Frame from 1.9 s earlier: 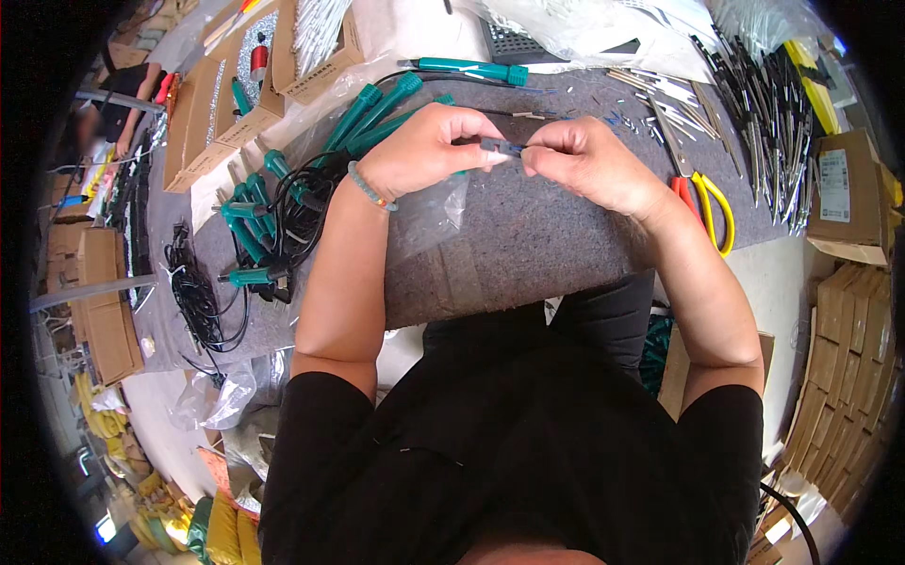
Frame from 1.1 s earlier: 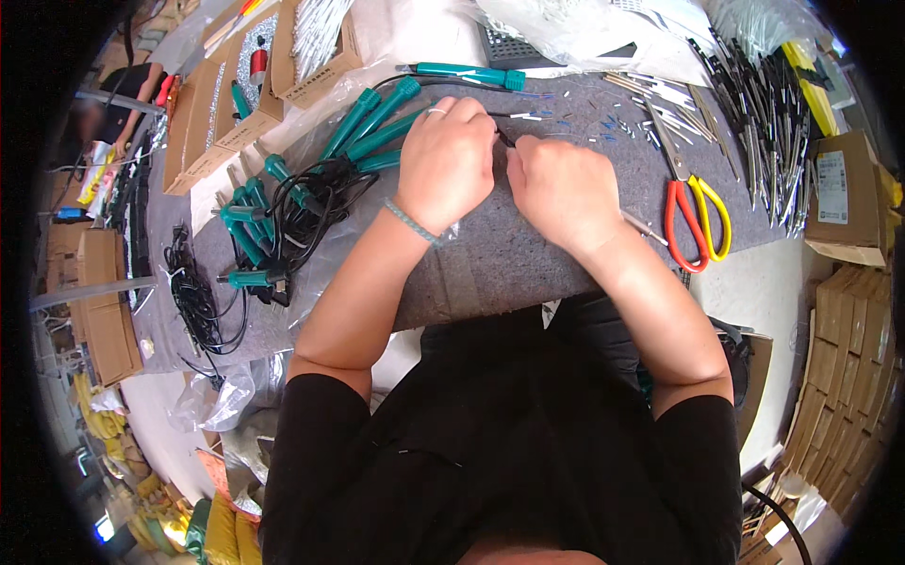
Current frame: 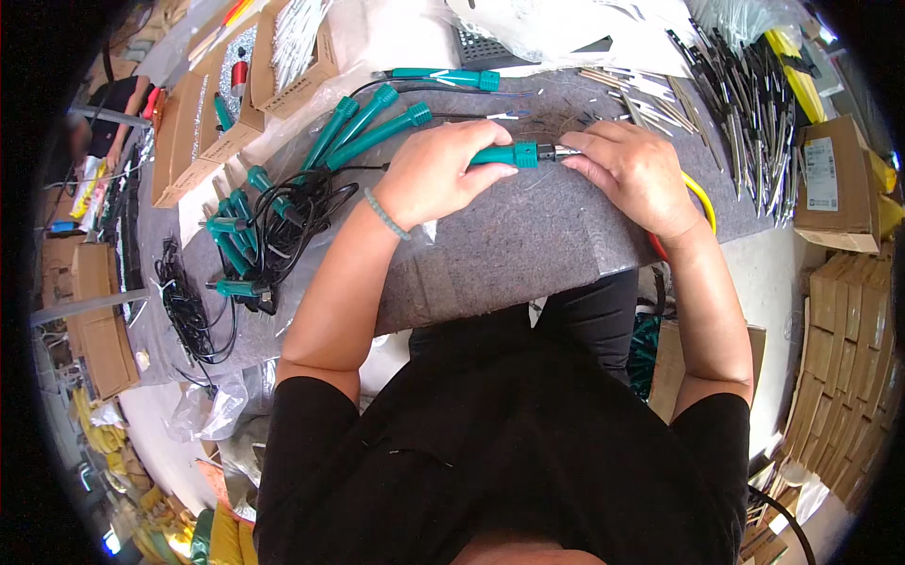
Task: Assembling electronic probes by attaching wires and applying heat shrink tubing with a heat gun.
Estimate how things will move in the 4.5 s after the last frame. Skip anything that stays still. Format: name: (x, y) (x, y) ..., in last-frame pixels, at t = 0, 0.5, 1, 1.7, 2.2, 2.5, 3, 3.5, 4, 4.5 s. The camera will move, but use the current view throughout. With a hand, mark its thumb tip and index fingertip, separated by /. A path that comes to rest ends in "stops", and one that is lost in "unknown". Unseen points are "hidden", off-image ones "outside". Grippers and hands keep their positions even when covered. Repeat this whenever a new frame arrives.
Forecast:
teal soldering iron handle with black cord: (495, 155) (498, 158) (500, 156) (488, 154) (477, 152) stops
metal heating element shaft: (568, 150) (539, 158) (563, 143) hidden hidden hidden (498, 147) (534, 139) (497, 148) (502, 146)
blue electric screwdriver: hidden hidden (415, 4) (415, 4) (415, 4) (415, 4) (415, 4) outside outside hidden
left hand: (511, 175)/(504, 147) (497, 173)/(499, 145) (500, 169)/(516, 144) (490, 166)/(498, 132) (486, 168)/(491, 135) (477, 170)/(484, 138) stops
right hand: (572, 162)/(569, 141) (538, 172)/(539, 157) (635, 123)/(631, 112) (507, 149)/(508, 138) (497, 152)/(497, 141) (493, 149)/(494, 139) (511, 147)/(499, 123) unknown

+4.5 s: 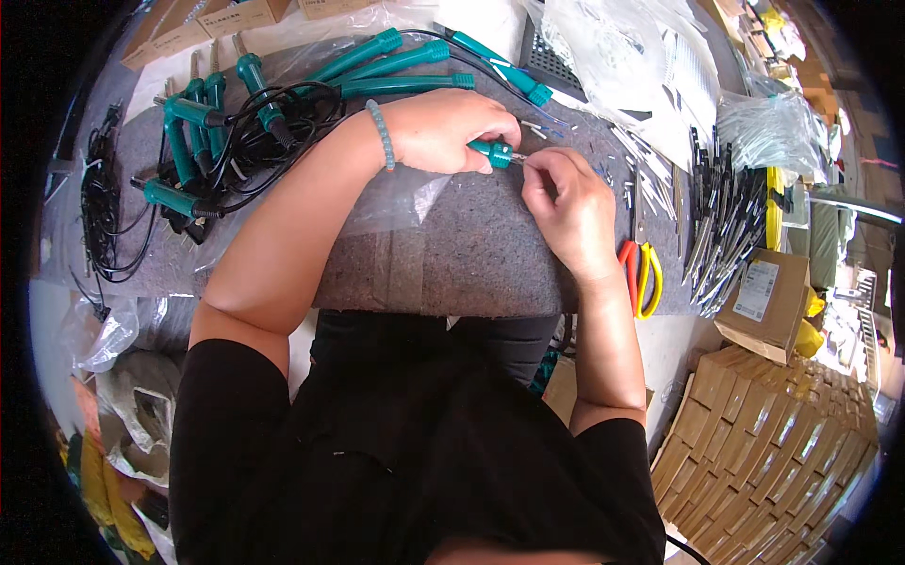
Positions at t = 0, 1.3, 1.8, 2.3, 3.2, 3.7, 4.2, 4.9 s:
teal soldering iron handle with black cord: (485, 150) (484, 151) (484, 150) (480, 142) (481, 145) (485, 155) (523, 173) (242, 85)
metal heating element shaft: (519, 160) (537, 164) (552, 169) (543, 157) (539, 160) (552, 173) (606, 212) (149, 44)
blue electric screwdriver: hidden hidden outside (654, 59) (644, 64) (665, 13) outside outside
left hand: (480, 170)/(504, 146) (479, 172)/(502, 147) (481, 172)/(505, 149) (482, 163)/(499, 142) (481, 165)/(490, 145) (487, 174)/(507, 148) (529, 208)/(564, 181) (207, 54)/(186, 49)
right hand: (527, 174)/(532, 165) (561, 128)/(559, 143) unknown

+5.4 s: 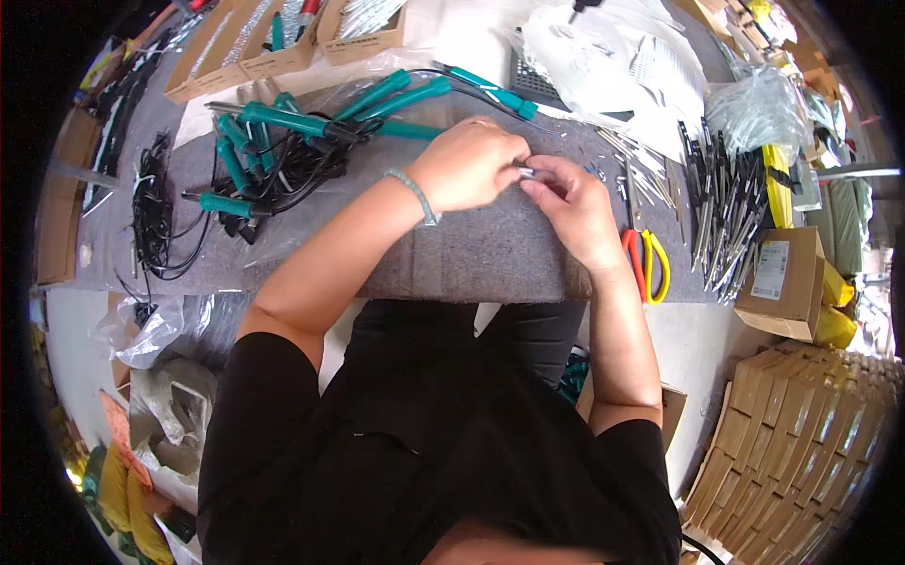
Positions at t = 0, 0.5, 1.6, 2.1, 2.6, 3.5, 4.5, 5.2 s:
teal soldering iron handle with black cord: (410, 130) (407, 142) (402, 131) (398, 131) (376, 118) (378, 121) (385, 124) (392, 123)
metal heating element shaft: hidden hidden (558, 202) (549, 200) (544, 190) (536, 196) (546, 201) (546, 195)
left hand: (509, 173)/(524, 143) (519, 184)/(509, 180) (504, 175)/(504, 167) (501, 164)/(503, 157) (497, 158)/(494, 151) (501, 147)/(493, 150) (507, 165)/(503, 159) (514, 166)/(513, 155)
right hand: (527, 188)/(530, 168) (552, 187)/(546, 180) (570, 218)/(576, 203) (539, 206)/(548, 194) (520, 179)/(525, 162) (508, 180)/(519, 169) (524, 177)/(524, 170) (521, 178)/(523, 169)

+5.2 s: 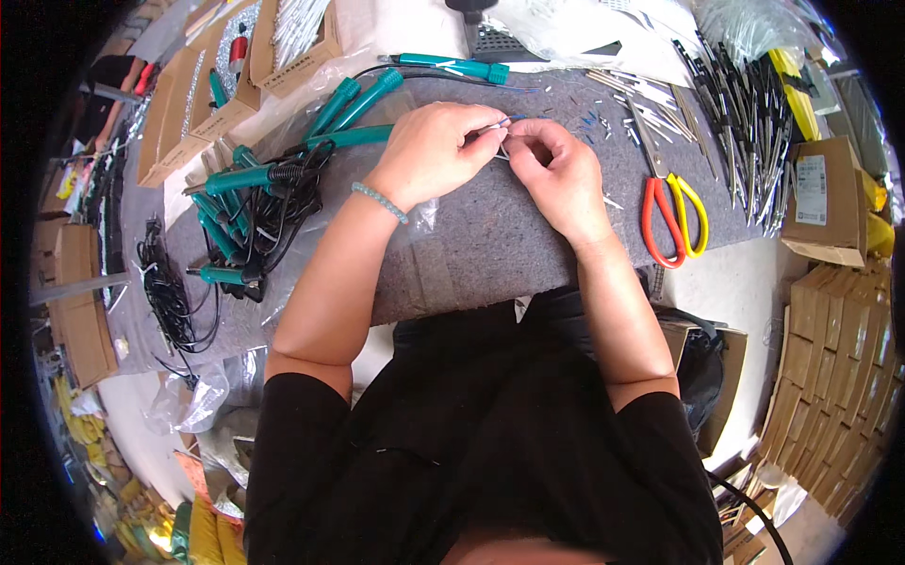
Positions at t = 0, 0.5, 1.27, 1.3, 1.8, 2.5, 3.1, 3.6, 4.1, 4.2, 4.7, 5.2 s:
metal heating element shaft: (544, 160) (535, 157) (537, 152) (536, 152) (522, 155) (528, 162) (525, 158) (522, 155) (517, 153) (518, 153) (522, 152) (527, 151)
left hand: (498, 138)/(495, 126) (495, 142)/(492, 136) (484, 114)/(481, 114) (483, 113)/(481, 112) (484, 115)/(483, 112) (487, 117)/(486, 113) (485, 117)/(489, 112) (485, 119)/(486, 115) (487, 115)/(484, 115) (487, 119)/(487, 115) (484, 121)/(485, 118) (485, 109)/(488, 93)
right hand: (511, 149)/(511, 137) (510, 148)/(512, 141) (508, 134)/(504, 125) (508, 134)/(505, 125) (506, 135)/(502, 127) (509, 131)/(499, 128) (493, 142)/(499, 137) (498, 141)/(502, 129) (503, 133)/(498, 129) (499, 135)/(495, 134) (502, 143)/(506, 140) (505, 144)/(497, 126)

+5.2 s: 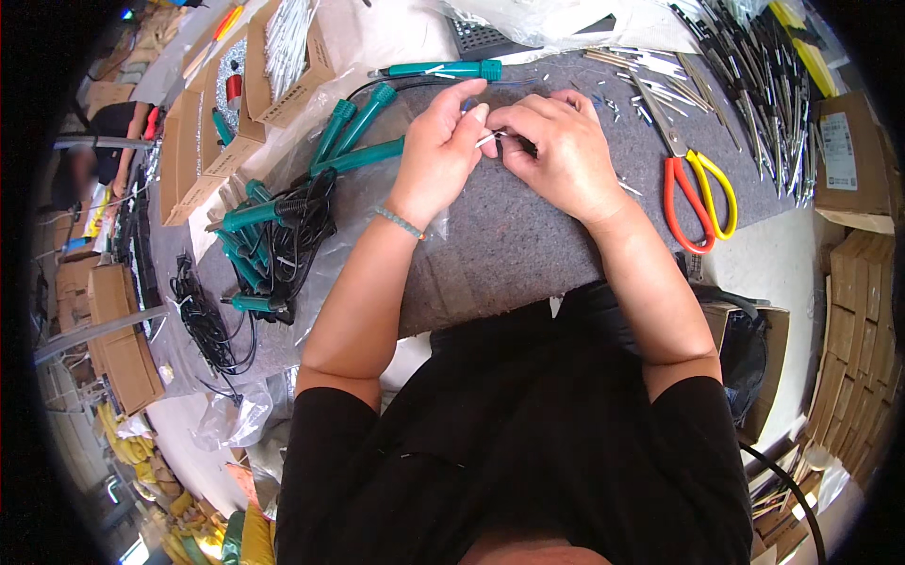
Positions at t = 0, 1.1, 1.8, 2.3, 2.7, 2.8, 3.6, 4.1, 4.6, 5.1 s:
metal heating element shaft: (533, 147) (557, 153) (555, 154) (551, 157) (547, 153) (548, 153) (523, 146) (516, 156) (511, 148) (512, 149)
left hand: (483, 110)/(485, 91) (501, 136)/(497, 131) (499, 141)/(492, 130) (502, 140)/(500, 123) (490, 110)/(480, 100) (473, 135)/(482, 118) (497, 127)/(495, 115) (507, 144)/(500, 138) (491, 114)/(481, 124) (496, 126)/(493, 126)
right hand: (510, 142)/(498, 126) (560, 101)/(571, 93) (525, 144)/(520, 133) (522, 147)/(522, 134) (525, 146)/(528, 134) (526, 145)/(529, 134) (513, 134)/(518, 120) (510, 143)/(510, 135) (508, 135)/(507, 129) (513, 134)/(511, 130)

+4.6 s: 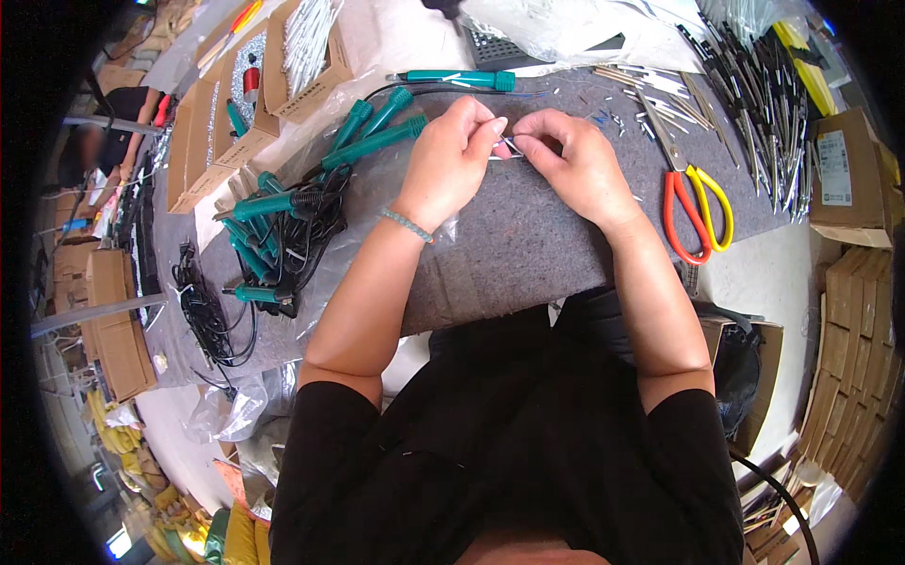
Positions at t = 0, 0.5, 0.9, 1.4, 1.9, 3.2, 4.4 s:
metal heating element shaft: (520, 157) (521, 158) (522, 159) (620, 189) (624, 190) (628, 178) (545, 155)
left hand: (502, 123)/(492, 132) (506, 135)/(504, 135) (501, 135)/(499, 132) (503, 133)/(498, 130) (502, 132)/(499, 131) (506, 135)/(501, 131) (514, 151)/(512, 147)
right hand: (518, 144)/(517, 138) (522, 143)/(521, 140) (521, 147)/(518, 140) (510, 151)/(520, 149) (520, 151)/(518, 144) (523, 144)/(520, 140) (566, 131)/(575, 138)

